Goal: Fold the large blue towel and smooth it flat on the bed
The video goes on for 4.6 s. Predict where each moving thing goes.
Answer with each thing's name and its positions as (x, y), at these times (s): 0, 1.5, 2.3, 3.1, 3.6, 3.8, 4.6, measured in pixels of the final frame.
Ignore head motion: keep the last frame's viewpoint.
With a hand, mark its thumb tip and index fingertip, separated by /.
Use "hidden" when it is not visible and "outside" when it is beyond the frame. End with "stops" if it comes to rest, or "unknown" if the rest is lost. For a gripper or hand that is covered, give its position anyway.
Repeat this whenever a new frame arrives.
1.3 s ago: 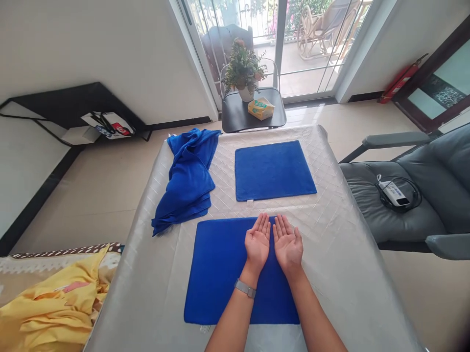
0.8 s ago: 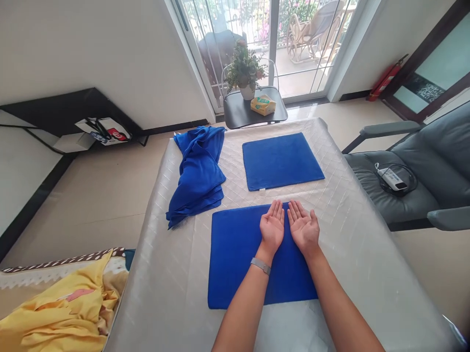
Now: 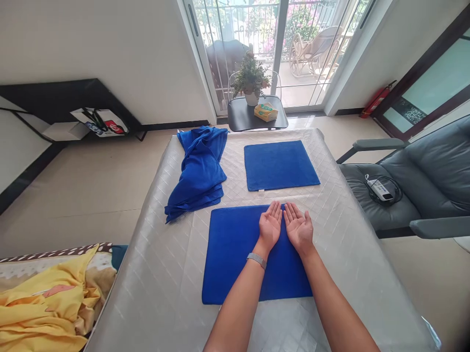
left hand: (269, 211)/(275, 200) (213, 225)/(213, 211) (211, 246)/(213, 226) (265, 255)/(272, 235) (199, 291)/(199, 261) (202, 302)/(204, 271) (196, 302)/(199, 278)
right hand: (305, 209)/(294, 202) (308, 226)/(297, 216) (308, 230)/(296, 221) (315, 253)/(298, 239) (315, 254)/(298, 240) (318, 266)/(299, 249) (322, 277)/(307, 259)

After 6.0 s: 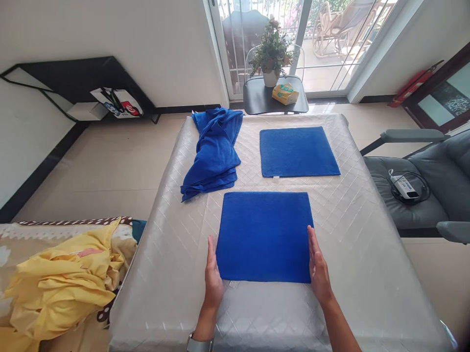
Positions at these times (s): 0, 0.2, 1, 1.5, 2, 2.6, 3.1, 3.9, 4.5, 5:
left hand: (211, 255)/(209, 237) (237, 251)/(234, 231) (256, 230)/(255, 213) (230, 229)/(226, 213) (305, 229)/(304, 209) (300, 230)/(299, 211) (302, 240)/(304, 222) (312, 215)/(318, 204) (308, 207)/(315, 195) (267, 203)/(271, 187)
right hand: (317, 247)/(312, 229) (316, 236)/(310, 220) (318, 234)/(311, 218) (309, 221)/(308, 204) (295, 220)/(298, 203) (297, 221)/(294, 203) (296, 217)/(293, 202) (291, 220)/(290, 204) (291, 218)/(293, 206) (293, 218)/(295, 202)

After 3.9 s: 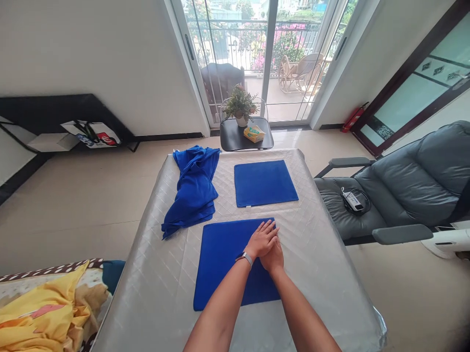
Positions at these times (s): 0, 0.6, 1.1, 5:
blue towel with white tag: (240, 260) (240, 260) (240, 260) (249, 292)
left hand: (277, 238)/(281, 228) (273, 232)/(278, 220) (241, 231)/(244, 217) unknown
right hand: (262, 244)/(260, 229) (261, 242)/(263, 230) (263, 242)/(265, 227) (317, 274)/(310, 264)

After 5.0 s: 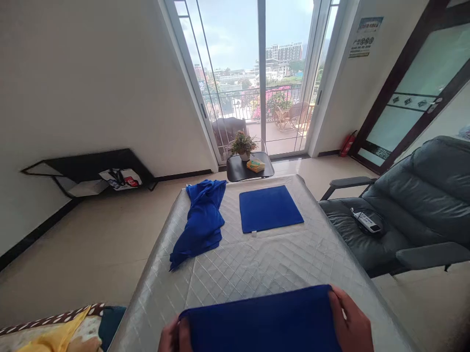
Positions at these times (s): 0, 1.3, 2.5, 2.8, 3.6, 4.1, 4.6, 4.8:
blue towel with white tag: (258, 328) (257, 310) stops
right hand: (329, 296)/(322, 288) (278, 253)/(280, 247) (281, 264)/(282, 247) (258, 283)/(257, 262) (280, 268)/(278, 251) (233, 299)/(234, 275) (277, 289)/(279, 268) (291, 287)/(292, 267)

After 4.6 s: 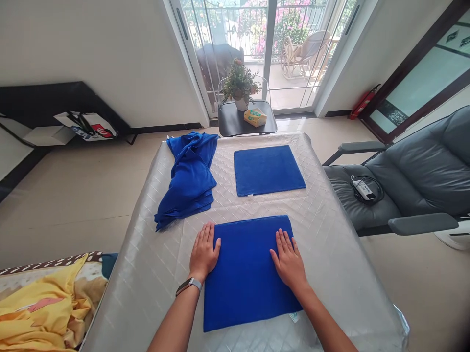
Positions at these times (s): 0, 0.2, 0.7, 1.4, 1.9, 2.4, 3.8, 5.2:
left hand: (219, 239)/(214, 223) (219, 239)/(214, 223) (219, 239)/(213, 223) (226, 279)/(226, 259) (225, 291)/(218, 271) (223, 292)/(215, 272) stops
right hand: (271, 251)/(276, 233) (286, 250)/(290, 232) (281, 291)/(287, 269) (243, 293)/(246, 268) (275, 282)/(281, 261) (262, 283)/(268, 260) (215, 256)/(217, 235) (281, 230)/(284, 213)

